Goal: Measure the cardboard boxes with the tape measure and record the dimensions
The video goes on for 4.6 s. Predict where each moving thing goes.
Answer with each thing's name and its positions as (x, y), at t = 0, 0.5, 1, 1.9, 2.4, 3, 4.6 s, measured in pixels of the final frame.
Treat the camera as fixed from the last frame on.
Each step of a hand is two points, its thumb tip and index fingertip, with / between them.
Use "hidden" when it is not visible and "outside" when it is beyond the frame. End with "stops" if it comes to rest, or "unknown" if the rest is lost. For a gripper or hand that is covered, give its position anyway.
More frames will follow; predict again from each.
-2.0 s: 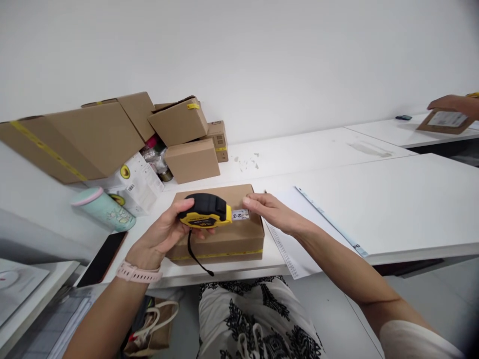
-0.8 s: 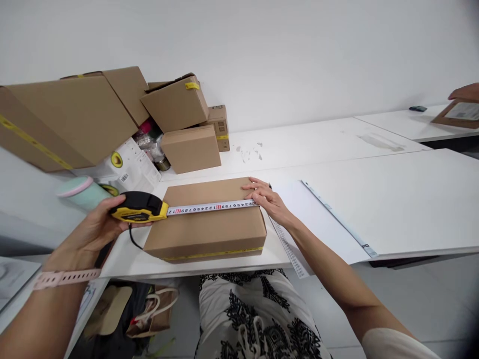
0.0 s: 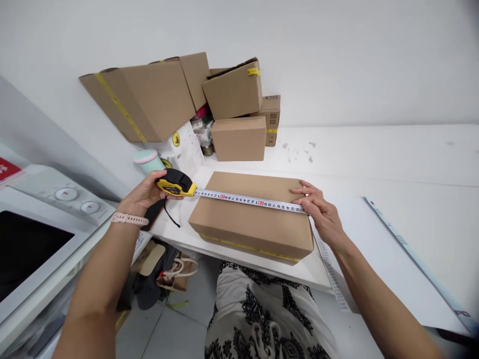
yellow and black tape measure: (176, 183) (176, 184) (176, 185) (176, 213) (170, 191) (203, 256) (281, 326)
cardboard box with yellow tape stripe: (253, 215) (253, 215) (253, 215) (262, 215) (265, 210) (247, 193) (244, 195)
left hand: (169, 174)/(178, 175) (168, 174)/(177, 174) (168, 175)/(174, 175) (162, 206)/(170, 204) (143, 189)/(163, 176) (178, 258)/(198, 239) unknown
right hand: (302, 201)/(292, 206) (302, 201)/(292, 204) (302, 200)/(291, 204) (315, 256)/(316, 212) (318, 194)/(319, 176) (294, 164)/(299, 150) (289, 161)/(284, 160)

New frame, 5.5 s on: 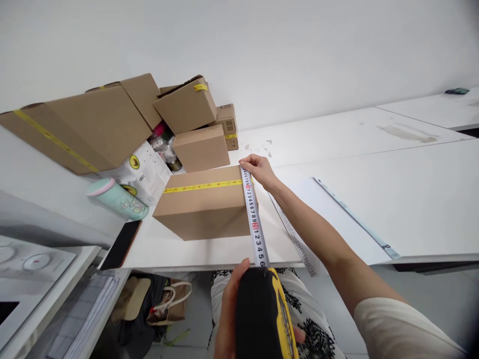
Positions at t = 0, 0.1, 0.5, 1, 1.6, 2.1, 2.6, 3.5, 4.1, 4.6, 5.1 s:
yellow and black tape measure: (265, 314) (265, 315) (259, 317) (130, 285) (140, 250) (159, 248) (170, 255) (186, 264) (166, 239) (165, 196) (199, 224)
cardboard box with yellow tape stripe: (204, 202) (204, 202) (204, 202) (204, 202) (214, 208) (228, 204) (225, 204) (228, 201) (230, 198) (226, 180) (222, 179)
right hand: (239, 164)/(242, 165) (239, 164)/(242, 165) (238, 164)/(241, 166) (267, 176)/(261, 178) (264, 215)/(261, 202) (261, 184)/(264, 178) (258, 183)/(262, 179) (257, 177)/(256, 168) (269, 170)/(268, 169) (254, 144)/(252, 144) (242, 149)/(243, 150)

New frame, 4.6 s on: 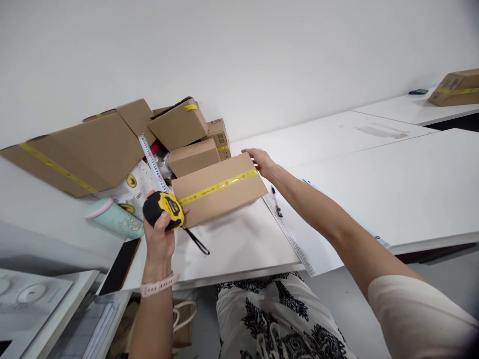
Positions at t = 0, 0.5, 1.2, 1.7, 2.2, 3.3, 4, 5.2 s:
yellow and black tape measure: (163, 210) (196, 233) (218, 245) (230, 255) (244, 253) (254, 243) (250, 231) (231, 213)
left hand: (170, 213)/(155, 194) (195, 237)/(189, 207) (224, 233)/(217, 210) (238, 247)/(228, 221) (254, 247)/(243, 220) (274, 266)/(242, 211) (246, 246)/(259, 223) (268, 211)/(271, 204)
right hand: (244, 155)/(243, 155) (233, 160)/(235, 161) (235, 155)/(231, 156) (228, 162)/(233, 161) (229, 162)/(233, 161) (248, 171)/(251, 171) (280, 195)/(274, 193) (277, 197)/(275, 201)

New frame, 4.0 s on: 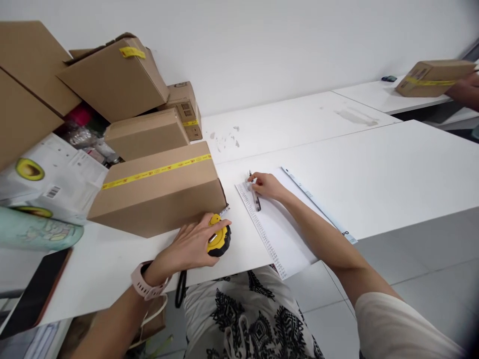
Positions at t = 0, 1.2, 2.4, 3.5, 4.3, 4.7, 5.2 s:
yellow and black tape measure: (218, 235) (197, 209) stops
black and clear pen: (254, 192) (250, 202) (272, 174) stops
left hand: (213, 253)/(229, 223) (240, 207)/(245, 198) (254, 212)/(255, 202) stops
right hand: (255, 186)/(249, 183) (251, 188)/(249, 192) (245, 181)/(251, 183) (249, 187)/(254, 188) stops

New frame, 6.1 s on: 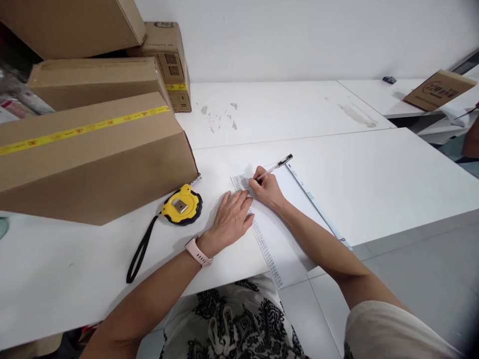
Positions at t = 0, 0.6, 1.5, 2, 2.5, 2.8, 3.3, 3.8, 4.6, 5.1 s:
yellow and black tape measure: (182, 205) (182, 205) (182, 205) (182, 205) (182, 205) (182, 205) (182, 205) (182, 205) (187, 209) outside
black and clear pen: (272, 170) (273, 169) (275, 169) (274, 168) (275, 169) (273, 169) (278, 177) (263, 202) stops
left hand: (252, 213)/(253, 200) (252, 213)/(253, 200) (252, 213)/(253, 200) (252, 213)/(252, 200) (252, 213)/(252, 200) (252, 213)/(252, 200) (252, 213)/(252, 201) (248, 206)/(252, 198) (199, 216)/(178, 194) outside
right hand: (250, 181)/(257, 182) (251, 181)/(257, 182) (252, 180)/(258, 182) (252, 180)/(258, 182) (253, 180)/(259, 181) (253, 180)/(258, 182) (256, 171)/(258, 172) (264, 172)/(250, 160) (258, 170)/(249, 168) (253, 169)/(244, 164)

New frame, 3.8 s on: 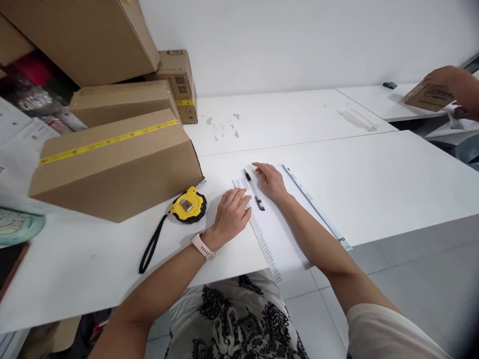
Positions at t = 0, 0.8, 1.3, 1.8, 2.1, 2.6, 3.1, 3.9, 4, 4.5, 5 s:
yellow and black tape measure: (189, 205) (193, 206) outside (46, 237) outside (63, 218) (186, 178) (183, 181) (183, 181) (29, 208) outside
cardboard box with yellow tape stripe: (117, 165) (117, 165) (117, 165) (126, 175) (133, 182) (175, 212) stops
left hand: (248, 206)/(252, 199) (204, 213)/(186, 194) outside outside/(30, 220) outside (25, 211)/(62, 187) (199, 146)/(202, 164) (202, 151)/(202, 173) (202, 152)/(203, 172) (40, 178)/(68, 191) outside
right hand: (264, 175)/(251, 165) (258, 174)/(250, 172) (253, 172)/(245, 168) unknown

